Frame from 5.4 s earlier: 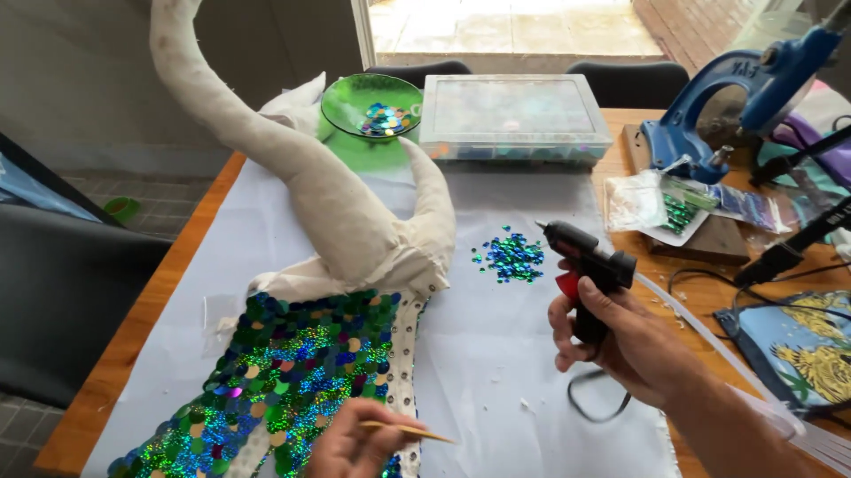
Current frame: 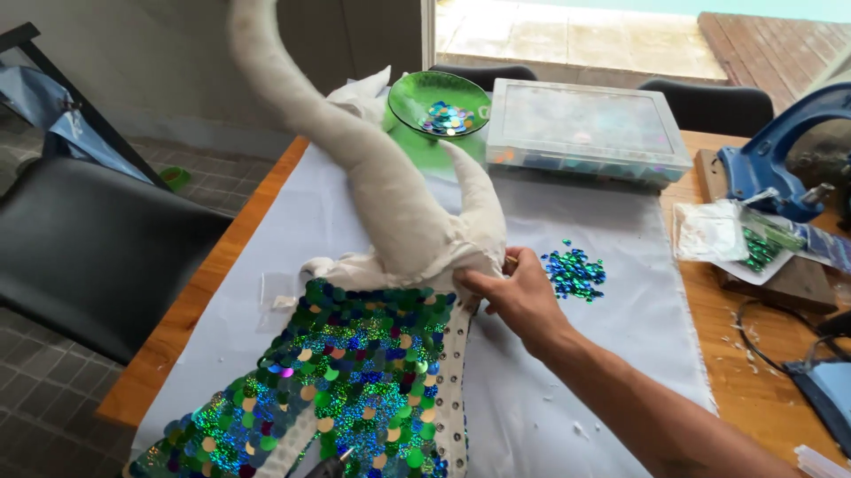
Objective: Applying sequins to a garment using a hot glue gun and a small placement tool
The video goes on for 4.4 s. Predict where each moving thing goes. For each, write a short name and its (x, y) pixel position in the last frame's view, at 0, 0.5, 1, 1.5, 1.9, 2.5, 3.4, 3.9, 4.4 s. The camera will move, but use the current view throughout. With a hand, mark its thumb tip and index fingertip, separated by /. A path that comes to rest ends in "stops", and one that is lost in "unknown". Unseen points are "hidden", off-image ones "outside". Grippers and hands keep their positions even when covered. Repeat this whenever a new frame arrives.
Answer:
black hot glue gun: hidden hidden (367, 442) (397, 375) (387, 378) stops
small wooden placement tool: (512, 260) (512, 237) (512, 217) (553, 253) (586, 283) (556, 289) (589, 277) stops
sequined garment with white horns: (383, 299) (365, 286) (369, 276) stops
right hand: (454, 274)/(492, 257) (429, 228)/(461, 205) (455, 241)/(491, 211) (592, 255)/(567, 247) (570, 282)/(566, 285) (562, 298)/(553, 291) (580, 283)/(571, 272) (586, 283)/(582, 282) (584, 280)/(581, 281)

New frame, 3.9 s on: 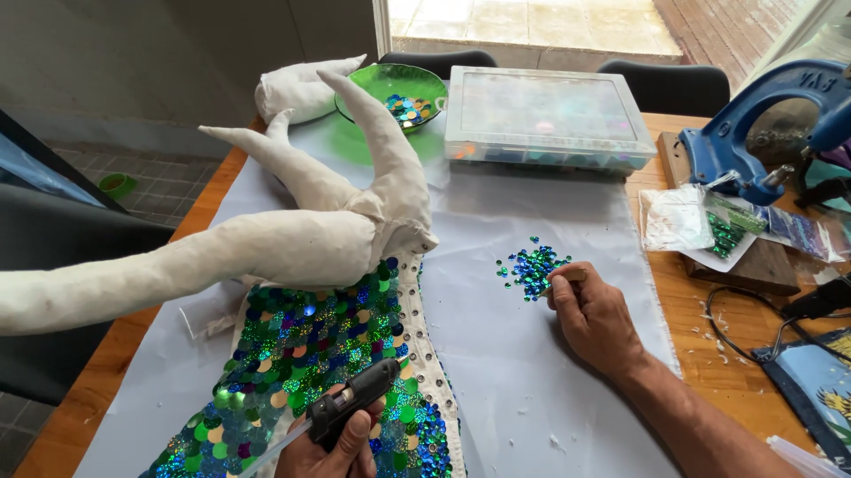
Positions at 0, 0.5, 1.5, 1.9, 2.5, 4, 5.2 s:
black hot glue gun: (354, 400) (355, 399) (381, 430) (387, 433) (393, 430) (363, 438) (357, 432)
small wooden placement tool: (565, 272) (563, 273) (544, 296) (545, 295) (545, 296) (540, 302) (539, 303)
left hand: (360, 412)/(350, 383) (360, 413)/(346, 382) (396, 432)/(382, 445) (406, 435)/(367, 459) (416, 435)/(371, 460) (371, 443)/(386, 443) (357, 444)/(351, 405)
right hand: (559, 281)/(555, 279) (557, 278)/(553, 278) (542, 290)/(537, 301) (541, 290)/(536, 301) (541, 291)/(537, 302) (531, 299)/(527, 310) (532, 296)/(528, 309)

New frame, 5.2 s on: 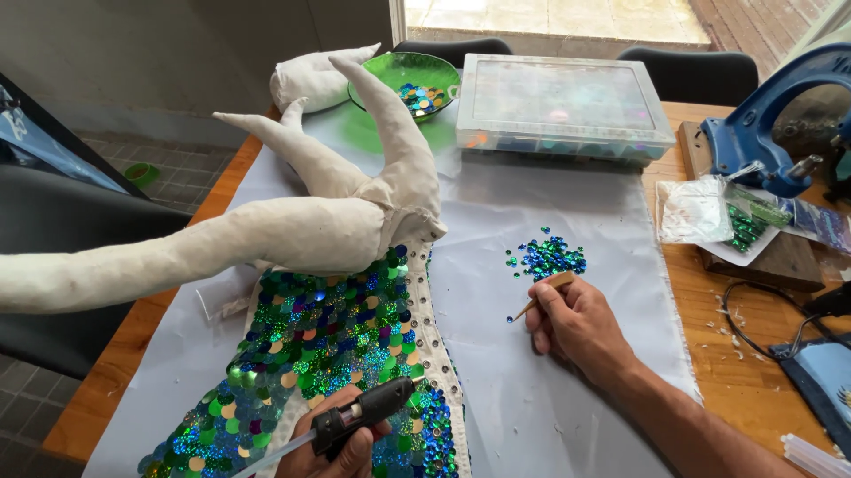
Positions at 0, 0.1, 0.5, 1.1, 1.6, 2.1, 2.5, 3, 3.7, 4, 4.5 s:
small wooden placement tool: (545, 291) (545, 291) (471, 372) (473, 373) (475, 372) (531, 314) (541, 301) (541, 301) (540, 295) (511, 319) (467, 361)
small blue sequin: (509, 319) (509, 319) (509, 319) (509, 319) (509, 319) (509, 319) (509, 319) (507, 318) (503, 320) (474, 347) (430, 386)
left hand: (362, 424)/(358, 387) (360, 426)/(350, 385) (369, 419)/(385, 407) (369, 419)/(382, 400) (371, 421)/(383, 407) (362, 430)/(359, 390) (363, 425)/(365, 390) (367, 421)/(384, 406) (367, 423)/(380, 409) (363, 422)/(371, 394) (365, 418)/(388, 425)
right hand: (538, 284)/(534, 297) (537, 286)/(533, 299) (471, 376)/(456, 376) (474, 380)/(458, 374) (475, 378)/(460, 376) (518, 323)/(512, 320) (539, 307)/(525, 295) (537, 300)/(525, 309) (534, 291)/(524, 304) (506, 314)/(495, 326) (457, 359)/(448, 372)

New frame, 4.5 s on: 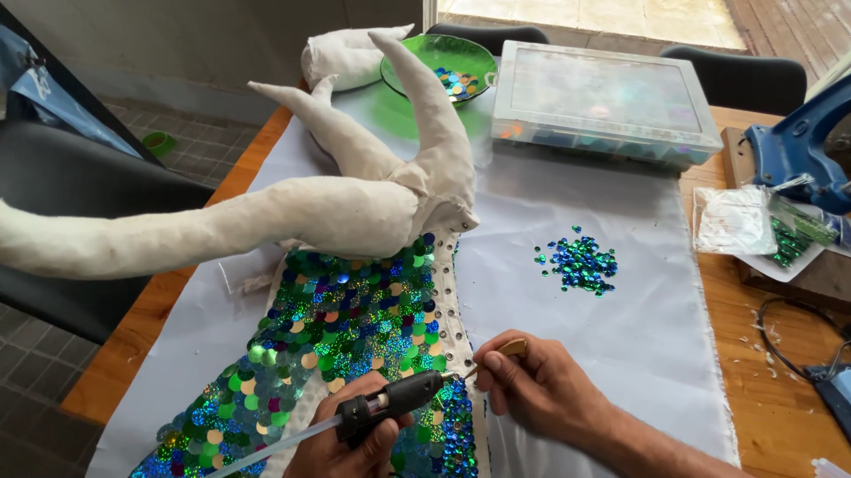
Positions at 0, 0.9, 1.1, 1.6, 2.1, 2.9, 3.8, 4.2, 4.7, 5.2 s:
black hot glue gun: (388, 404) (390, 405) (389, 406) (389, 405) (384, 403) (396, 398) (414, 394) (415, 393) (411, 394) (387, 414)
small wooden placement tool: (497, 357) (495, 362) (496, 360) (636, 262) (589, 265) (587, 267) (575, 277) (574, 277) (571, 285) (491, 343)
small green sequin: hidden hidden hidden hidden (549, 273) (543, 278) (531, 293) (532, 293) (527, 298) (457, 369)
left hand: (393, 407)/(412, 416) (396, 412)/(410, 412) (394, 410)/(411, 414) (397, 414)/(401, 407) (388, 412)/(396, 397) (406, 403)/(410, 404) (435, 395)/(398, 414) (437, 394)/(395, 414) (432, 396)/(398, 414) (393, 421)/(407, 423)
right hand: (488, 355)/(476, 367) (488, 363)/(476, 373) (489, 362)/(475, 372) (621, 255)/(610, 267) (579, 261)/(569, 269) (580, 256)/(568, 273) (568, 269)/(557, 281) (568, 269)/(557, 283) (560, 278)/(550, 291) (484, 340)/(471, 354)

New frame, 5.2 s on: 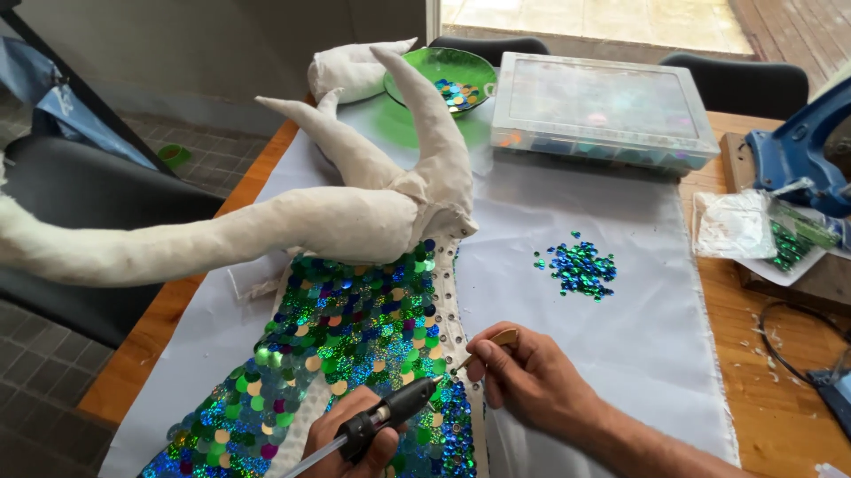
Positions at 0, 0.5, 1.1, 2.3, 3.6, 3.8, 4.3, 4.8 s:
black hot glue gun: (386, 416) (384, 415) (381, 414) (380, 411) (408, 392) stops
small wooden placement tool: (487, 347) (479, 353) (508, 321) (580, 258) (497, 340) (497, 339) (494, 342) (491, 343)
left hand: (390, 422)/(406, 426) (388, 422)/(405, 422) (384, 418)/(399, 419) (385, 419)/(392, 405) (426, 388)/(403, 389) (422, 392)/(396, 383) (431, 388)/(398, 413) (429, 390)/(395, 413)
right hand: (480, 343)/(468, 357) (468, 351)/(456, 368) (521, 310)/(507, 318) (571, 250)/(561, 260) (490, 332)/(479, 344) (488, 332)/(477, 344) (485, 334)/(478, 349) (482, 338)/(474, 350)

